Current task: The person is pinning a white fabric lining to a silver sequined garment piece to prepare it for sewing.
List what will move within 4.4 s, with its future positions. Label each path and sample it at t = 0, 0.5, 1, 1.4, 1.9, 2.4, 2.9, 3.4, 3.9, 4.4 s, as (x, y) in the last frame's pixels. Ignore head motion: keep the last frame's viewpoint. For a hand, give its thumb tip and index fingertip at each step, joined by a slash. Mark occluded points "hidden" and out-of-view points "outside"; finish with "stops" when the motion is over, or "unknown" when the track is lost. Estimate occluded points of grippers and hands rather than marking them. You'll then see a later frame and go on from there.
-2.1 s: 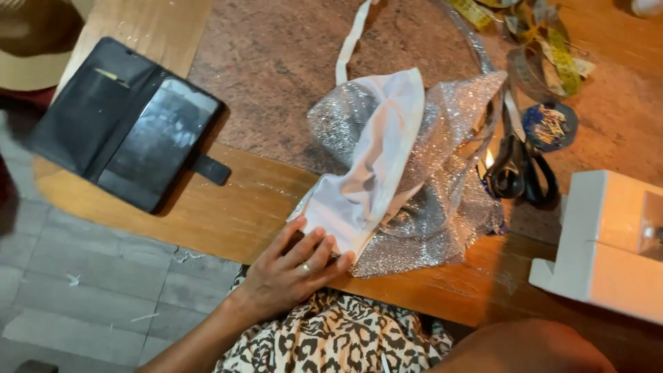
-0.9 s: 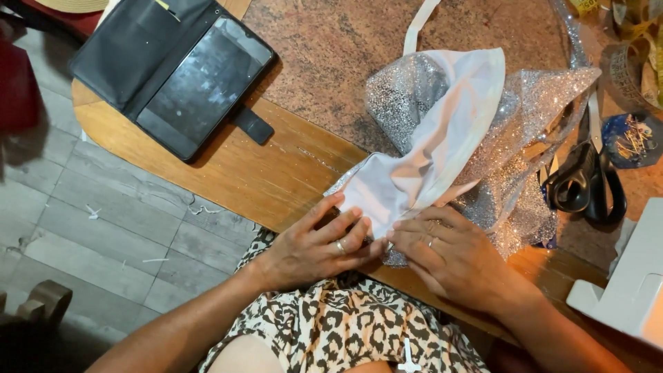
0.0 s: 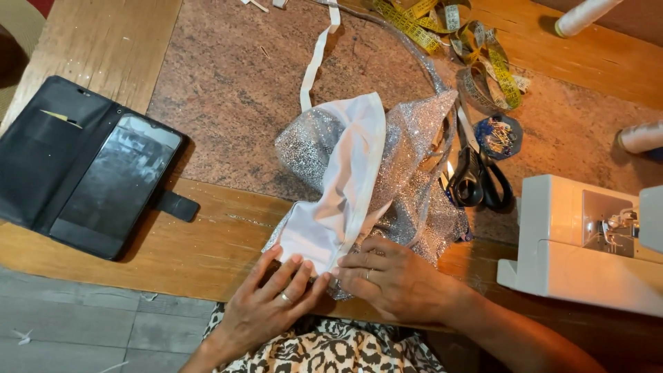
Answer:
right hand: (358, 287)/(344, 282) (365, 286)/(343, 281) (374, 287)/(342, 277) (445, 186)/(433, 173) (509, 123)/(513, 135) (489, 144)/(506, 142) (500, 133)/(516, 140) (494, 139)/(517, 144) (528, 136)/(518, 127) (481, 130)/(477, 120)

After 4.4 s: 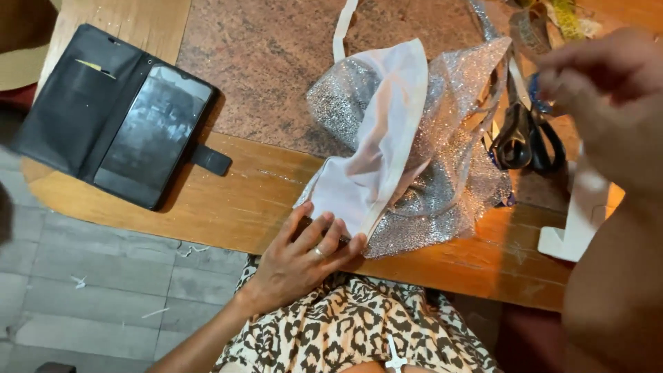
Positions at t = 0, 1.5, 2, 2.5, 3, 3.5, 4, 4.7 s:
dark-headed sewing pin: hidden (390, 208) (365, 228) hidden hidden hidden hidden hidden
left hand: (342, 248)/(362, 234) (350, 247)/(360, 232) (345, 243)/(358, 232) (344, 244)/(357, 232) (339, 244)/(348, 232) (361, 275)/(342, 228) (353, 252)/(339, 230) (345, 231)/(344, 221)
right hand: (545, 77)/(541, 65) (405, 220)/(398, 206) (371, 228)/(381, 221) (365, 236)/(369, 214) (365, 240)/(371, 222) (372, 249)/(372, 234) (363, 237)/(368, 227) (365, 229)/(375, 232)

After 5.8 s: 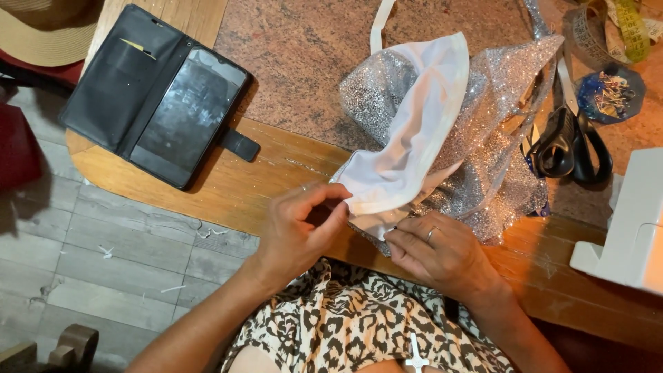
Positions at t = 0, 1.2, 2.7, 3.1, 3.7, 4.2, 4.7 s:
dark-headed sewing pin: (394, 229) hidden (402, 210) (397, 220) hidden hidden (395, 224)
left hand: (347, 206)/(349, 200) (378, 230)/(368, 223) (364, 219)/(362, 218) (362, 219)/(361, 219) (356, 210)/(354, 205) (365, 221)/(361, 218) (369, 219)/(361, 222)
right hand: (387, 242)/(390, 239) (389, 226)/(393, 224) (399, 229)/(404, 220) (396, 228)/(399, 226) (392, 229)/(392, 228) (403, 226)/(396, 222) (399, 228)/(396, 229)

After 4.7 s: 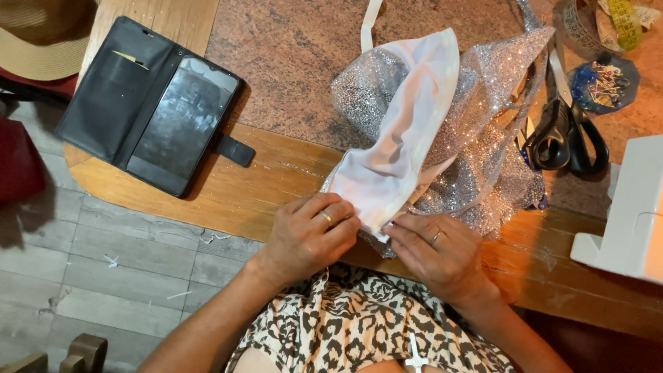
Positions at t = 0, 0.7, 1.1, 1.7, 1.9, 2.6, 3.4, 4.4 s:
left hand: (362, 220)/(354, 223) (363, 223)/(359, 225) (360, 226)/(356, 227) (354, 227)/(354, 224) (354, 226)/(355, 225) (355, 226)/(355, 224) (337, 235)/(344, 205) (362, 263)/(355, 227)
right hand: (394, 228)/(390, 229) (387, 230)/(389, 227) (386, 228)/(387, 228) (384, 233)/(385, 229) (384, 234)/(387, 231) (385, 240)/(384, 235) (387, 243)/(384, 236) (392, 245)/(384, 238)

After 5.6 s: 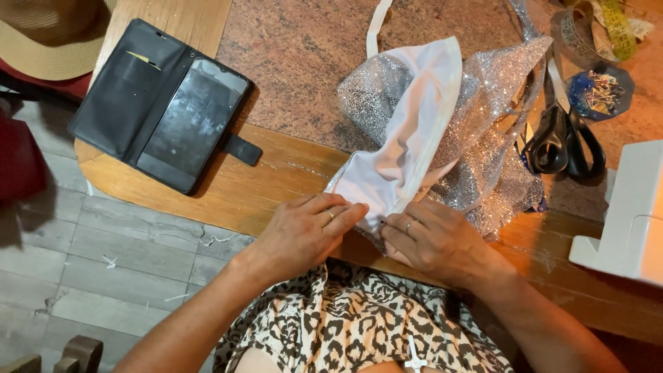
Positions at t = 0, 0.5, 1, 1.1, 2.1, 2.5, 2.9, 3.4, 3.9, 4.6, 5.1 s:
dark-headed sewing pin: (383, 221) (390, 208) (389, 215) (388, 217) (387, 231) (390, 229) (390, 228) (390, 229) (420, 205) (388, 221) (394, 219)
left hand: (342, 224)/(362, 208) (350, 221)/(364, 207) (357, 227)/(359, 223) (357, 229)/(358, 225) (361, 256)/(374, 239) (361, 267)/(377, 241) (362, 269)/(374, 243) (368, 266)/(378, 235) (372, 270)/(376, 240) stops
right hand: (383, 237)/(390, 231) (395, 223)/(393, 220) (391, 230)/(388, 224) (389, 232)/(389, 227) (391, 246)/(390, 235) (389, 246)/(392, 236) (393, 249)/(391, 234) (392, 248)/(392, 234) (439, 218)/(431, 204) (395, 227)/(396, 215) (400, 227)/(400, 214)

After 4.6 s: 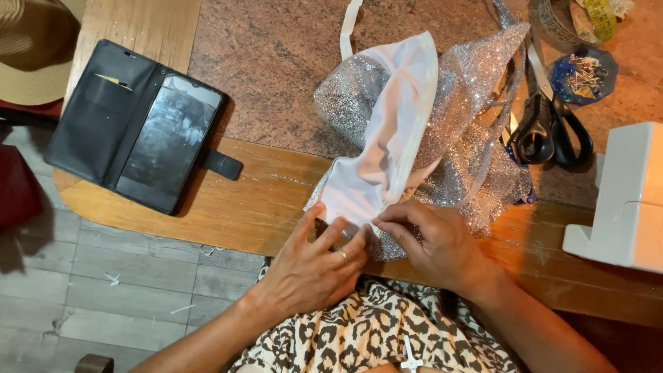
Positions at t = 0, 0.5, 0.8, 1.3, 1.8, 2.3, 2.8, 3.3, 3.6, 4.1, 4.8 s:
left hand: (363, 278)/(368, 243) (363, 278)/(366, 246) (357, 261)/(369, 235) (355, 247)/(362, 223) (353, 226)/(355, 219) (334, 192)/(332, 189) (348, 211)/(346, 208) (365, 231)/(359, 233) (364, 233)/(361, 234) (362, 234)/(358, 235) (364, 237)/(359, 240)
right hand: (382, 230)/(382, 218) (387, 230)/(386, 217) (397, 238)/(380, 228) (377, 240)/(377, 230) (383, 235)/(384, 225) (377, 242)/(376, 231) (371, 239)/(374, 231) (378, 238)/(377, 233) (377, 238)/(381, 232) (381, 231)/(379, 222) (379, 233)/(381, 226)

